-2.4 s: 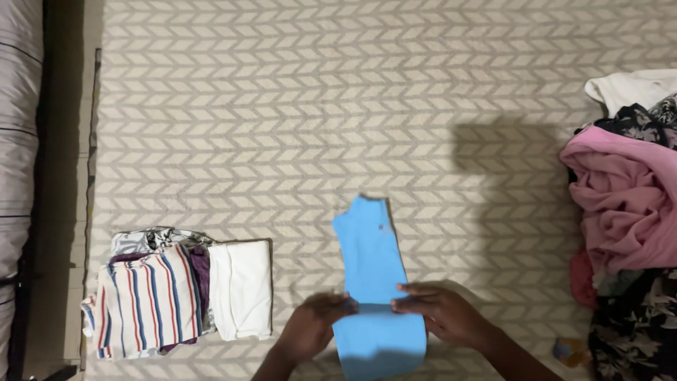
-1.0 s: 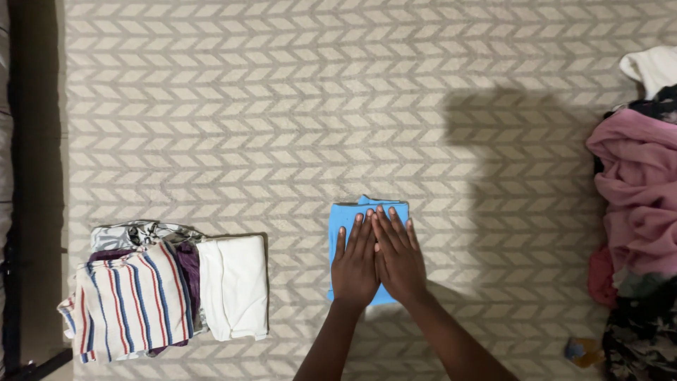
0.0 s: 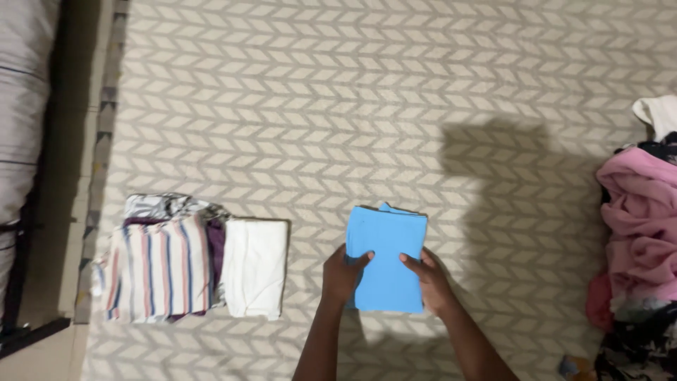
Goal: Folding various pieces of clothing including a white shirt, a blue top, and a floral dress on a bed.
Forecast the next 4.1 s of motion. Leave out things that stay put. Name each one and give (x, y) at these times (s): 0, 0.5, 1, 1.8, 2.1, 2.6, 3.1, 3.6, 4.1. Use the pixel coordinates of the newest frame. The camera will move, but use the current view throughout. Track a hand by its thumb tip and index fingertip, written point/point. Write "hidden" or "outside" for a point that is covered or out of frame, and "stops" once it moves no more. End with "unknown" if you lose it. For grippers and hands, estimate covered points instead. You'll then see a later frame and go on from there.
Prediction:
light blue top: (387, 260) (268, 274) (175, 264) (139, 263) (148, 263) (162, 265) (167, 267) (172, 274) (177, 263)
left hand: (371, 255)/(358, 245) (234, 284)/(230, 272) (129, 278)/(124, 264) (98, 292)/(96, 282) (84, 315)/(94, 288) (184, 252)/(171, 223) (141, 259)/(150, 227) (162, 267)/(151, 234) (189, 251)/(166, 221)
right hand: (404, 253)/(398, 244) (279, 284)/(281, 258) (173, 273)/(177, 252) (155, 280)/(134, 280) (211, 273)/(170, 274) (220, 279)/(198, 272) (219, 276)/(225, 266) (222, 293)/(228, 288) (230, 300)/(230, 281)

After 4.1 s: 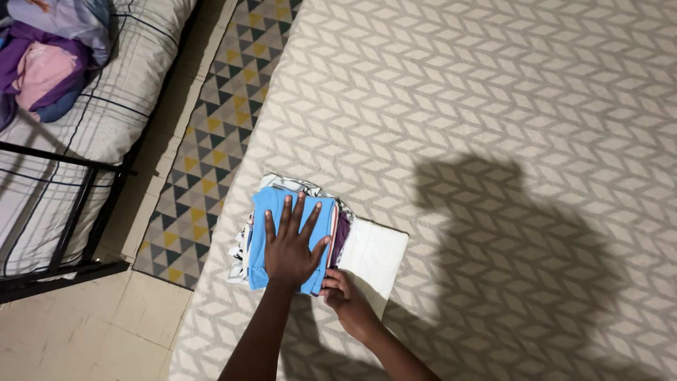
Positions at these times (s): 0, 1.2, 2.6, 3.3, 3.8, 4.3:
left hand: (329, 236)/(319, 203) outside outside outside outside outside
right hand: (326, 292)/(325, 273) outside outside outside unknown

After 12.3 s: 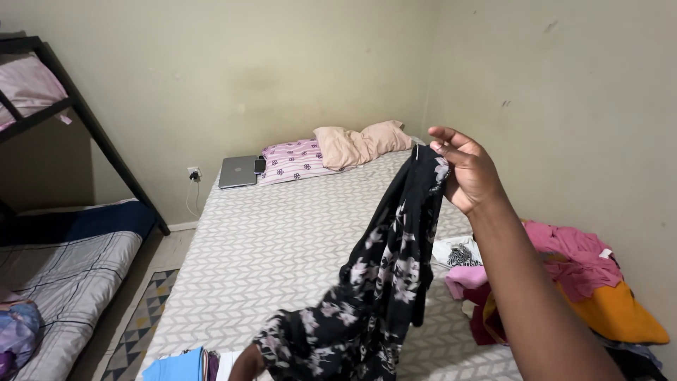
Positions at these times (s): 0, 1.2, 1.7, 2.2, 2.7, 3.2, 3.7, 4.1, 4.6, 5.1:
black floral dress: (376, 291) (414, 287) (422, 270) (422, 268) (405, 282) (393, 291) (431, 268) (404, 241) (374, 245) (374, 308)
left hand: (288, 372)/(296, 368) (371, 213)/(377, 220) (358, 238)/(349, 243) (323, 223)/(324, 215) (334, 185)/(335, 165) (386, 234)/(377, 198) (396, 282)/(385, 255) (297, 224)/(301, 219) (238, 162)/(241, 156) (279, 265)/(285, 253)
right hand: (436, 144)/(432, 133) (430, 216)/(414, 209) (508, 128)/(492, 134) (531, 131)/(522, 128) (467, 170)/(467, 162) (420, 178)/(414, 181) (459, 112)/(451, 114) (474, 92)/(466, 94) (478, 107)/(468, 94) (451, 197)/(449, 200)

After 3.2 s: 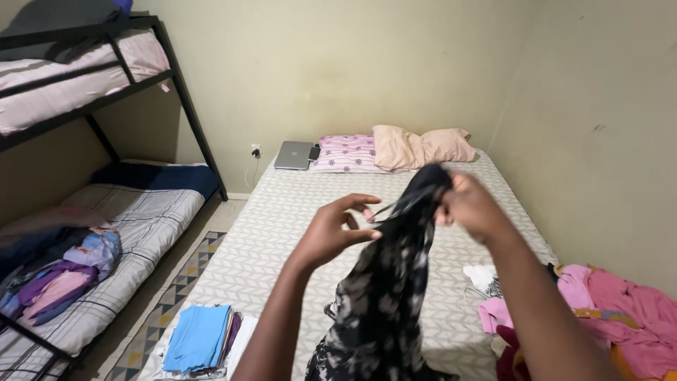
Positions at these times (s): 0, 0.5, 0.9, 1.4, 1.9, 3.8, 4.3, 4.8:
black floral dress: (383, 296) (427, 283) (405, 250) (371, 246) (366, 309) (365, 259) (369, 314) (375, 288)
left hand: (380, 237)/(380, 201) (393, 289)/(389, 260) (307, 213)/(312, 209) (255, 145)/(259, 140) (284, 248)/(292, 238) (343, 240)/(331, 228) unknown
right hand: (433, 188)/(427, 190) (482, 125)/(470, 126) (506, 105)/(495, 106) (511, 121)/(502, 106) (471, 214)/(470, 217) (393, 234)/(394, 229) outside (402, 377)/outside

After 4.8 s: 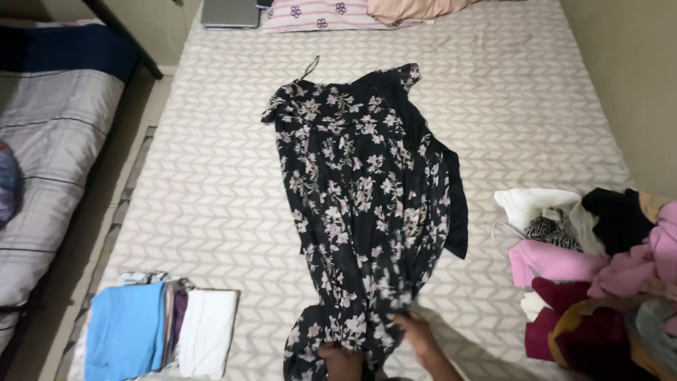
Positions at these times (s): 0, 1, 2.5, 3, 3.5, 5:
black floral dress: (365, 212) (365, 267) (374, 298) (364, 287) (366, 274) (375, 254)
left hand: (363, 362)/(345, 358) outside unknown
right hand: (394, 318)/(392, 318) (538, 365)/(514, 336) outside outside (484, 339)/(484, 337) (508, 320)/(505, 314)

